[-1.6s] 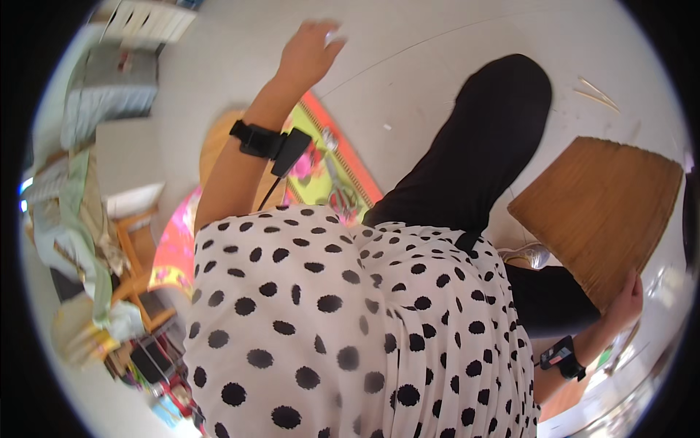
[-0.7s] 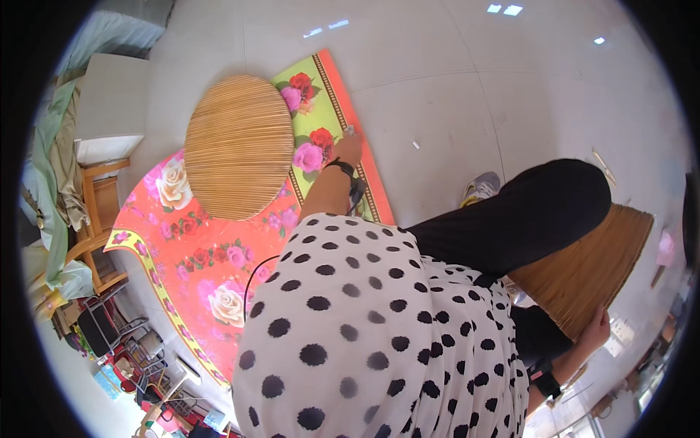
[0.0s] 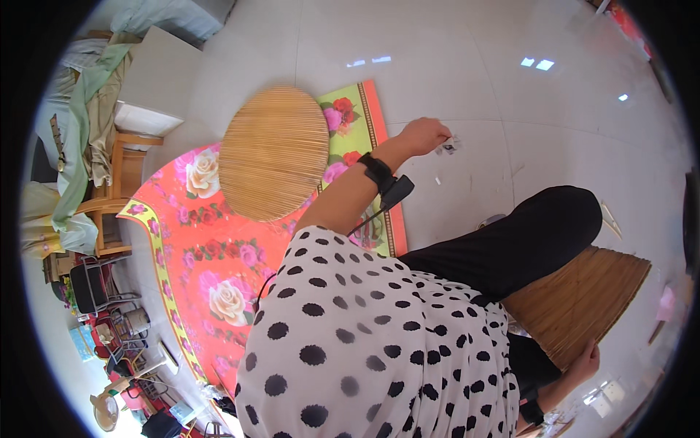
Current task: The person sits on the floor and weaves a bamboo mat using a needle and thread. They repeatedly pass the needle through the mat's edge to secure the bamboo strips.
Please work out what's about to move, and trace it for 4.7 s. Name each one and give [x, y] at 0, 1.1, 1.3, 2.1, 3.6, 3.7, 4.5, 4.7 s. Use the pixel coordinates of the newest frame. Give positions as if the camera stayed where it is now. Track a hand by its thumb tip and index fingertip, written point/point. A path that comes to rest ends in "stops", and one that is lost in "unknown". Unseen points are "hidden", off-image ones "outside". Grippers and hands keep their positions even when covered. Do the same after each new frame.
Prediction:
square bamboo mat: [574, 301] [554, 334] [554, 353] stops
small grey-white cloth: [447, 145] [577, 321] [590, 340] hidden hidden hidden [620, 358] [618, 362]
left hand: [447, 132]/[447, 133] [608, 316]/[593, 309] [619, 329]/[603, 328] [596, 390]/[623, 370] [595, 393]/[611, 384] [595, 397]/[610, 390] [595, 391]/[605, 381] [597, 394]/[608, 384]
right hand: [594, 340]/[590, 341] [555, 354]/[546, 363] [582, 370]/[577, 362] [609, 401]/[643, 350] [617, 395]/[640, 370] [616, 396]/[638, 360] [626, 370]/[636, 348] [619, 379]/[639, 359]

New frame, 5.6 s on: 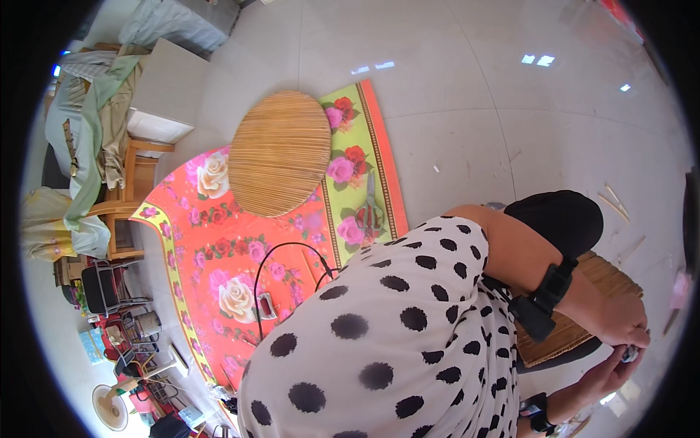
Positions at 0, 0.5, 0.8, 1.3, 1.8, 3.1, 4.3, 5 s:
square bamboo mat: [569, 323] [569, 323] [569, 323] [569, 323] [569, 323] [569, 323] [569, 323] [593, 307]
small grey-white cloth: [629, 354] [625, 359] [628, 363] [621, 353] [632, 357] [383, 160] hidden hidden
left hand: [632, 353]/[646, 341] [615, 367]/[633, 354] [617, 368]/[625, 354] [628, 358]/[634, 337] [623, 355]/[624, 343] [394, 155]/[386, 154] [620, 360]/[598, 377] [556, 328]/[567, 330]
right hand: [630, 349]/[643, 339] [637, 363]/[638, 359] [632, 365]/[636, 346] [636, 355]/[636, 340] [635, 358]/[629, 341] [626, 390]/[632, 394] [621, 367]/[641, 356] [556, 338]/[552, 344]

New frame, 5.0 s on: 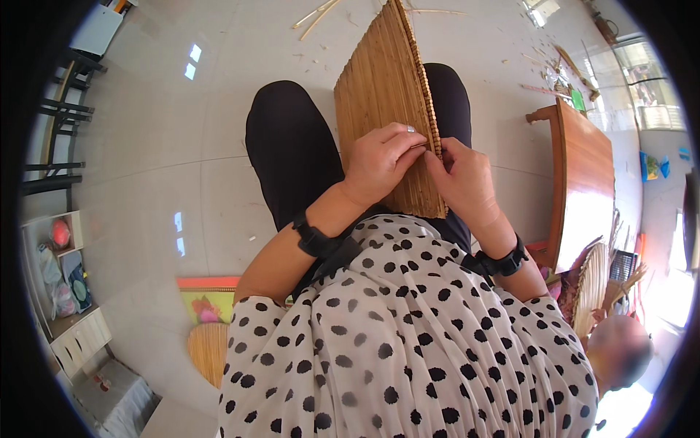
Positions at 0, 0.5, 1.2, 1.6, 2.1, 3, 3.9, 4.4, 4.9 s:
square bamboo mat: [388, 104] [393, 88] [410, 115] [420, 111] [399, 121] [384, 77] [398, 105] [392, 108] [392, 108]
small grey-white cloth: hidden hidden hidden [268, 277] [241, 252] [413, 149] [328, 201] [365, 186] [234, 210]
needle with white thread: hidden hidden hidden hidden hidden hidden [337, 179] [377, 165] [394, 166]
left hand: [415, 151]/[420, 136] [428, 122]/[426, 116] [263, 130]/[251, 115] [265, 277]/[260, 279] [226, 261]/[231, 254] [394, 139]/[385, 140] [312, 200]/[299, 201] [343, 191]/[335, 189] [214, 239]/[214, 240]
right hand: [428, 154]/[438, 155] [433, 132]/[445, 141] [465, 114]/[474, 111] [468, 113]/[474, 106] [444, 137]/[451, 127] [402, 157]/[414, 160] [423, 148]/[433, 157] [385, 181]/[379, 156] [424, 156]/[421, 152]

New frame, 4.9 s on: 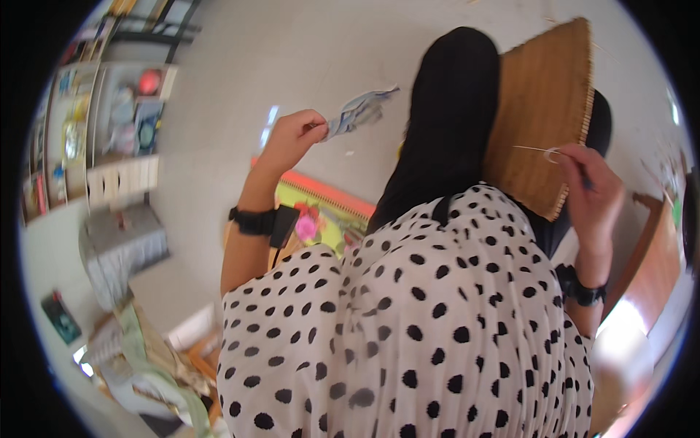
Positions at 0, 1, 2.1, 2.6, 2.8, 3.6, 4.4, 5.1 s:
square bamboo mat: [541, 115] [541, 115] [539, 90] [521, 74] [520, 78] [528, 68] [543, 97] [545, 97]
small grey-white cloth: [361, 112] hidden [353, 205] stops
needle with white thread: [536, 149] [577, 143] [275, 32] [483, 107] [488, 117] [520, 116] [453, 64] [579, 133]
left hand: [324, 129]/[323, 131] [580, 122]/[588, 115] [249, 19]/[257, 19] [485, 115]/[491, 108] [493, 125]/[496, 116] [517, 106]/[509, 110] [447, 38]/[452, 35] [563, 133]/[561, 132]
right hand: [564, 156]/[564, 150] [592, 130]/[578, 129] [531, 148]/[541, 160] [508, 151]/[526, 147] [504, 148]/[521, 146] [512, 153]/[527, 138] [557, 157]/[564, 144] [587, 157]/[590, 147]

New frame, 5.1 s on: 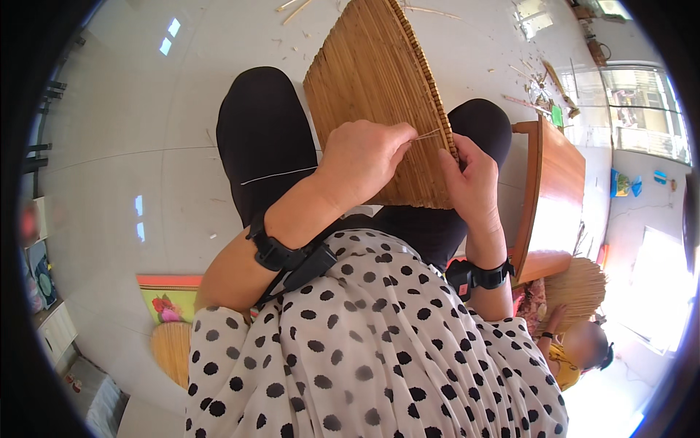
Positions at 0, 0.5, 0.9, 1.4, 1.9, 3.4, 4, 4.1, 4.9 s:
square bamboo mat: [377, 104] [380, 105] [379, 105] [370, 102] [339, 103] [342, 104] [339, 105] [338, 103] [338, 110]
needle with white thread: [427, 135] [426, 134] [426, 134] [398, 149] [320, 172] [302, 177] [304, 174] [309, 171] [335, 141]
left hand: [407, 144]/[404, 142] [406, 143]/[406, 139] [401, 142]/[406, 138] [378, 153]/[385, 148] [308, 175]/[314, 168] [296, 175]/[296, 175] [313, 171]/[307, 160] [313, 171]/[313, 155] [322, 90]/[325, 87]
right hand: [443, 151]/[444, 137] [441, 151]/[442, 135] [440, 151]/[442, 135] [417, 168]/[418, 152] [359, 216]/[357, 162] [341, 224]/[344, 160] [340, 224]/[340, 162] [338, 222]/[340, 162] [427, 184]/[438, 159]

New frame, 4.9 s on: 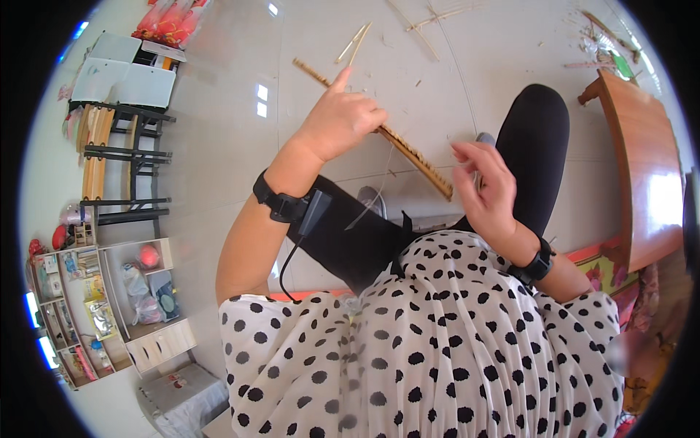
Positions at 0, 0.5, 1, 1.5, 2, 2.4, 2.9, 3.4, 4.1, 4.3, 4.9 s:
square bamboo mat: [385, 134] [440, 85] [429, 97] [430, 90] [426, 111] [419, 101] [427, 84] [429, 87] [409, 96] stops
needle with white thread: [390, 157] hidden hidden hidden [217, 127] [308, 106] [437, 100] [444, 116] [433, 116] stops
left hand: [369, 123]/[368, 120] [433, 122]/[429, 119] [449, 107]/[452, 107] [418, 101]/[420, 109] [190, 140]/[195, 138] [250, 133]/[257, 125] [413, 119]/[418, 104] [413, 130]/[418, 120] [404, 133]/[410, 121] stops
right hand: [457, 169]/[457, 146] [444, 74]/[461, 89] [464, 83]/[475, 94] [459, 93]/[478, 101] [461, 87]/[477, 93] [447, 86]/[464, 92] [451, 105]/[462, 95] [455, 118]/[467, 108] [447, 118]/[458, 109] stops

